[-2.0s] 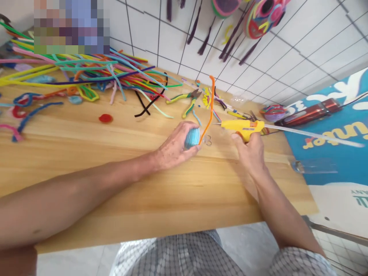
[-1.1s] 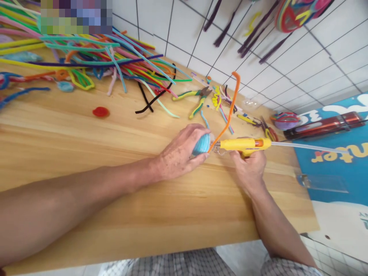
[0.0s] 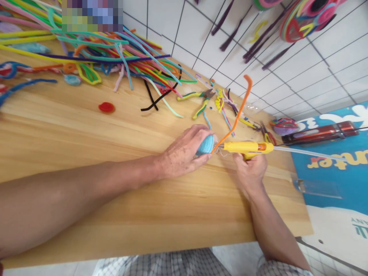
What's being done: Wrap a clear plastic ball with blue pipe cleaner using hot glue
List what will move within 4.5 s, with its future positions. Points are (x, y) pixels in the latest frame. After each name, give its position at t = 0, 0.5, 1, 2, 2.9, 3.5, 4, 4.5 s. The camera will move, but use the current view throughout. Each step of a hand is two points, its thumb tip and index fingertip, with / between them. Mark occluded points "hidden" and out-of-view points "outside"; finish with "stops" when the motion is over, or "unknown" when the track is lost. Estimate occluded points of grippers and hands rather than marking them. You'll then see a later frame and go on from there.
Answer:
orange pipe cleaner: (239, 114) (239, 115) (240, 115) (239, 117) (239, 117) (233, 120) stops
yellow hot glue gun: (248, 148) (249, 148) (249, 148) (248, 147) (248, 146) (259, 133) (258, 140) (259, 140)
right hand: (234, 152)/(234, 148) (236, 153)/(235, 154) (236, 154)/(238, 159) (236, 152)/(239, 158) (232, 149)/(234, 155) (251, 139)/(251, 139) (256, 151)/(264, 147) (219, 140)/(219, 135)

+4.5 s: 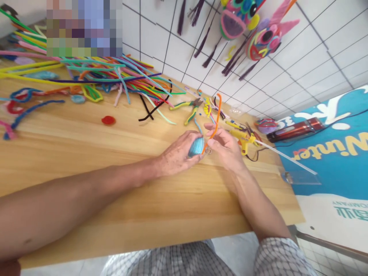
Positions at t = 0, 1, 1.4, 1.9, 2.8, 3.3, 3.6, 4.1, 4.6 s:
orange pipe cleaner: (217, 123) (209, 134) (210, 137) (212, 136) (207, 133) (210, 131) (211, 132) (218, 136) (217, 137)
left hand: (201, 156)/(205, 139) (202, 161)/(212, 143) (203, 163)/(212, 141) (202, 161)/(213, 136) (200, 156)/(200, 139) stops
right hand: (207, 141)/(207, 137) (205, 144)/(203, 137) (206, 143)/(203, 138) (210, 137)/(205, 136) (205, 142)/(202, 137) (211, 139)/(209, 134) (209, 140)/(210, 141) stops

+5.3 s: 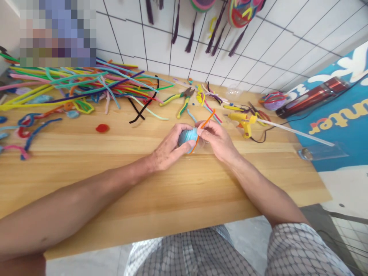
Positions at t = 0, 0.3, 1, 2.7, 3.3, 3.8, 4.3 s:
orange pipe cleaner: (204, 125) (203, 125) (202, 125) (191, 117) (189, 120) (188, 118) hidden
yellow hot glue gun: (245, 121) (245, 121) (245, 121) (238, 119) (222, 128) (218, 129) (218, 129)
left hand: (194, 143)/(193, 132) (197, 146)/(194, 130) (194, 148)/(195, 129) (192, 143)/(190, 125) stops
right hand: (195, 130)/(198, 131) (195, 131)/(197, 131) (194, 133)/(197, 131) (224, 128)/(230, 125) (219, 135)/(219, 122) stops

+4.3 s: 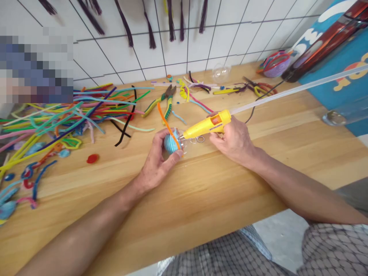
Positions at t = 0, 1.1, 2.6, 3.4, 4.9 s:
orange pipe cleaner: hidden (167, 125) (167, 125) (168, 125) (183, 124)
yellow hot glue gun: (208, 125) (208, 125) (208, 126) (212, 120) (244, 107)
right hand: (214, 131)/(208, 120) (215, 132)/(209, 121) (215, 132)/(210, 127) (212, 128)/(210, 120) (169, 143)/(178, 137)

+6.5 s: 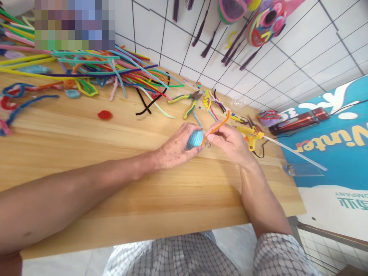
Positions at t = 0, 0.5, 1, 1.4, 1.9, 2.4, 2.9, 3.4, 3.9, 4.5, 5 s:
orange pipe cleaner: (216, 128) (211, 127) (209, 128) (208, 132) (209, 133) (208, 130) (206, 131) (209, 133) (206, 131) (205, 132) (204, 138)
left hand: (199, 149)/(203, 133) (199, 151)/(206, 134) (198, 151)/(207, 134) (199, 154)/(210, 137) (204, 157)/(211, 129) (201, 148)/(204, 126) (198, 149)/(203, 128) (197, 149)/(202, 128) (198, 149)/(201, 128) (198, 147)/(203, 133) (199, 148)/(203, 134)
right hand: (205, 135)/(205, 138) (203, 133)/(209, 138) (203, 134)/(209, 136) (205, 137)/(204, 130) (207, 135)/(203, 126) (202, 142)/(201, 125) (205, 137)/(202, 126) (209, 136)/(206, 130) (205, 134)/(206, 134) (206, 135)/(206, 130) (206, 141)/(203, 140)

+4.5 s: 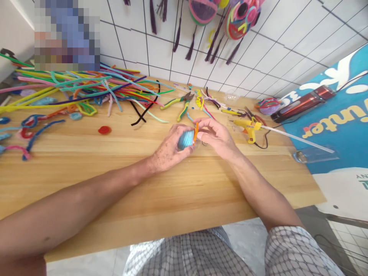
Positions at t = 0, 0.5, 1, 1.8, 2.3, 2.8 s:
clear plastic ball wrapped in blue pipe cleaner: (187, 140) (187, 140) (187, 141) (187, 141) (187, 139) (178, 129)
orange pipe cleaner: (196, 131) (197, 137) (197, 140) (199, 141) (199, 138) (186, 120)
left hand: (192, 147)/(194, 133) (193, 148)/(195, 134) (193, 147)/(195, 134) (193, 147)/(195, 134) (191, 146)/(193, 132) (185, 135)/(179, 120)
right hand: (196, 134)/(197, 129) (198, 140)/(195, 139) (200, 139)/(196, 141) (201, 139)/(198, 144) (248, 127)/(247, 124) (230, 158)/(229, 158)

